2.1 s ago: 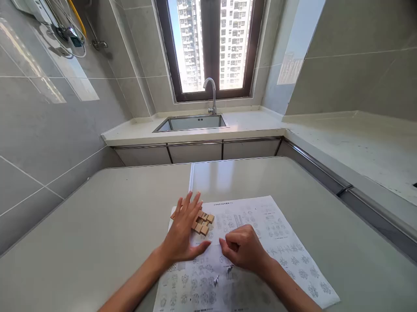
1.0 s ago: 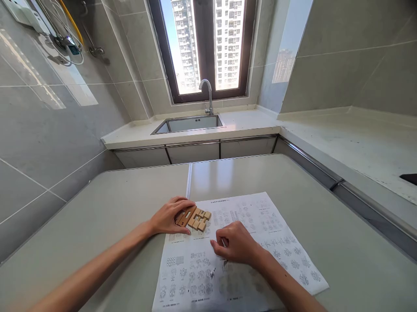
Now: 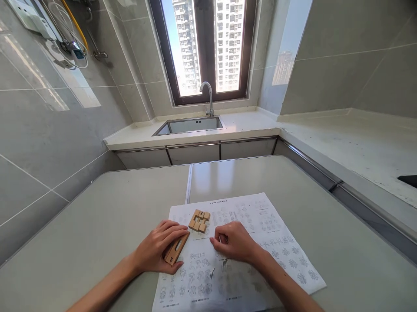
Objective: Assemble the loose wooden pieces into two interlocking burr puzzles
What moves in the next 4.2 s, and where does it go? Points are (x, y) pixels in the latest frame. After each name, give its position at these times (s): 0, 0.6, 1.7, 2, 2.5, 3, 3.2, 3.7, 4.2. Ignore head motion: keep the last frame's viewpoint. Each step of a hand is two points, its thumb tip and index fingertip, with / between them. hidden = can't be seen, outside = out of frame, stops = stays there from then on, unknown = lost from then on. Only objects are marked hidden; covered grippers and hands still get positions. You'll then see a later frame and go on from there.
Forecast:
dark wooden slat with closed slot: (177, 248) (210, 271) (218, 236) (215, 233) (215, 228) (217, 217) (218, 216) (222, 209) (223, 213)
dark notched wooden slat: (170, 250) (202, 273) (210, 226) (206, 229) (206, 229) (210, 231) (213, 233) (213, 224) (210, 219)
dark notched wooden slat: hidden hidden hidden (196, 228) (196, 227) hidden hidden hidden (196, 219)
left hand: (181, 262)/(190, 234) (215, 296)/(227, 260) (211, 229)/(216, 218) (201, 229)/(199, 226) (202, 232)/(200, 230) (213, 236)/(208, 232) (213, 234)/(209, 235) (203, 227)/(207, 236) (199, 222)/(206, 238)
right hand: (214, 241)/(223, 248) (217, 219)/(224, 235) (219, 224)/(218, 224) (214, 243)/(210, 223) (215, 241)/(212, 216) (213, 228)/(218, 208) (215, 225)/(219, 208) (223, 213)/(224, 203) (229, 222)/(218, 207)

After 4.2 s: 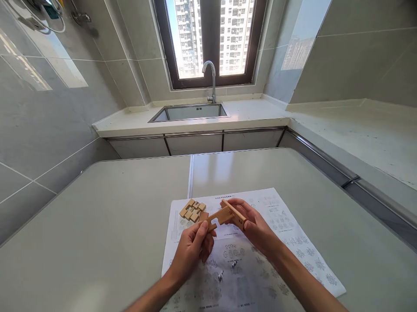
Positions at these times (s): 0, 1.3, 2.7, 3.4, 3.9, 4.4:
dark wooden slat with closed slot: (235, 212) (230, 214) (229, 217) (228, 219) stops
dark notched wooden slat: (218, 218) (216, 224) (215, 226) stops
left hand: (206, 221)/(213, 239) (207, 223)/(198, 250) (208, 225)/(199, 251) stops
right hand: (245, 225)/(227, 205) (241, 228)/(225, 204) (235, 239)/(222, 205) (236, 242)/(223, 206) (238, 248)/(223, 209) (235, 247)/(223, 208)

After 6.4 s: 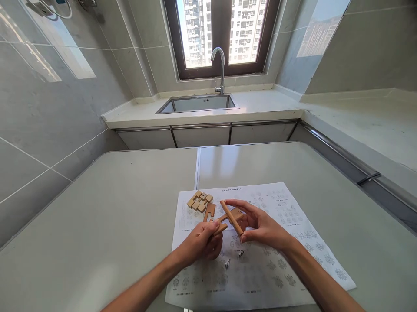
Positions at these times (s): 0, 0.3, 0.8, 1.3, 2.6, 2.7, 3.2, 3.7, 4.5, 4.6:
dark wooden slat with closed slot: (232, 218) (232, 221) (231, 220) (224, 210) (195, 194) (197, 195) (201, 197) (211, 202) (210, 209) (209, 210)
dark notched wooden slat: (225, 219) (227, 221) (226, 221) (221, 212) (196, 199) (197, 200) (201, 201) (210, 208) (216, 220) (216, 221)
dark notched wooden slat: (209, 212) (209, 212) (209, 212) (209, 212) (226, 218) (226, 214) (231, 208) (237, 194) (227, 206) (227, 206)
left hand: (220, 220)/(208, 244) (221, 221)/(208, 244) (221, 220)/(209, 245) (212, 214)/(206, 239) (199, 198)/(208, 213) (199, 198)/(207, 214) (201, 198)/(207, 209) (211, 211)/(220, 213) (217, 218)/(220, 227) (217, 219)/(220, 229)
right hand: (238, 242)/(225, 203) (241, 246)/(225, 206) (239, 243)/(225, 205) (239, 230)/(227, 199) (224, 231)/(225, 229) (227, 224)/(228, 225) (232, 212)/(236, 211) (243, 197)/(235, 197) (236, 207)/(237, 218) (236, 208)/(234, 217)

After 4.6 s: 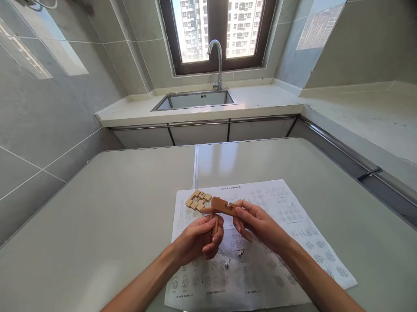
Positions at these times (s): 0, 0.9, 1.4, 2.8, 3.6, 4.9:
dark wooden slat with closed slot: (208, 211) (224, 224) (226, 211) (255, 186) (278, 187) (275, 188)
dark notched wooden slat: (215, 222) (218, 224) (220, 217) (255, 187) (272, 184) (274, 186)
dark notched wooden slat: (225, 207) (214, 223) (218, 210) (254, 186) (273, 184) (274, 188)
light wooden block with wide notch: (192, 198) (192, 198) (192, 198) (192, 198) (192, 198) (210, 209)
light notched wooden block with mark: (197, 200) (197, 200) (197, 200) (197, 200) (197, 200) (214, 211)
light notched wooden block: (203, 203) (203, 203) (203, 203) (203, 203) (203, 203) (218, 214)
left hand: (216, 220)/(219, 230) (229, 245)/(214, 257) (220, 233)/(222, 241) (218, 223)/(216, 237) (206, 211)/(203, 220) (213, 227)/(219, 207)
right hand: (235, 208)/(233, 218) (227, 223)/(225, 232) (231, 215)/(221, 215) (254, 190)/(255, 196) (267, 186)/(268, 190) (251, 195)/(255, 201)

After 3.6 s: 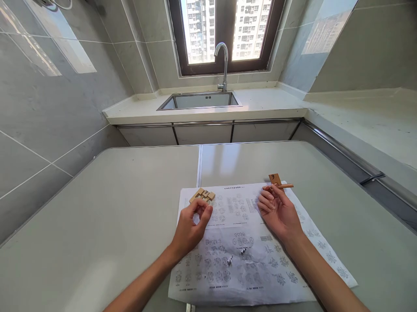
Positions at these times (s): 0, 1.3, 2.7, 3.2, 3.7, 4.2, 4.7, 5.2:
light wooden block with wide notch: (196, 196) (214, 206) (217, 214) (222, 211) (225, 213) (223, 213) (216, 209) (217, 209)
light notched wooden block with mark: (203, 196) (218, 207) (228, 214) stops
light notched wooden block: (209, 198) (223, 209) (235, 216) (236, 213) (239, 213) (241, 211) (245, 205) (241, 208)
left hand: (211, 207)/(208, 216) (216, 223)/(223, 205) (220, 221)/(223, 203) (225, 225)/(220, 198) (227, 229)/(222, 201) (226, 227)/(222, 201) (220, 219)/(214, 199) (220, 219)/(215, 199)
right hand: (271, 185)/(272, 190) (255, 193)/(259, 199) (234, 227)/(228, 203) (232, 227)/(234, 200) (234, 230)/(235, 202) (232, 225)/(233, 203) (235, 210)/(241, 195) (235, 214)/(237, 197)

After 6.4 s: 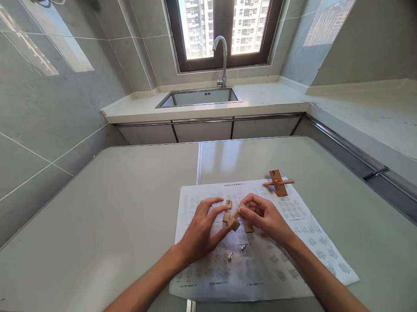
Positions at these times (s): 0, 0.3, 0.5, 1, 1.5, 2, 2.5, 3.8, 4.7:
light wooden block with wide notch: (235, 219) (236, 218) (236, 218) (232, 218) (215, 205) (213, 199) (215, 200) (227, 215) (222, 222)
light notched wooden block with mark: (227, 211) (227, 211) (224, 214) (225, 212) (225, 212) (227, 214) (231, 205) (226, 214) (232, 221)
left hand: (229, 227)/(231, 210) (225, 225)/(230, 218) (225, 224)/(226, 221) (224, 220)/(225, 220) (220, 209)/(221, 213) (212, 201)/(217, 207) (217, 207)/(218, 198) (237, 239)/(231, 207) (228, 221)/(235, 222)
right hand: (239, 208)/(243, 213) (240, 205)/(245, 211) (241, 205)/(246, 211) (238, 209)/(241, 213) (230, 221)/(223, 207) (231, 215)/(229, 213) (233, 209)/(234, 204) (232, 213)/(234, 212) (230, 215)/(231, 220)

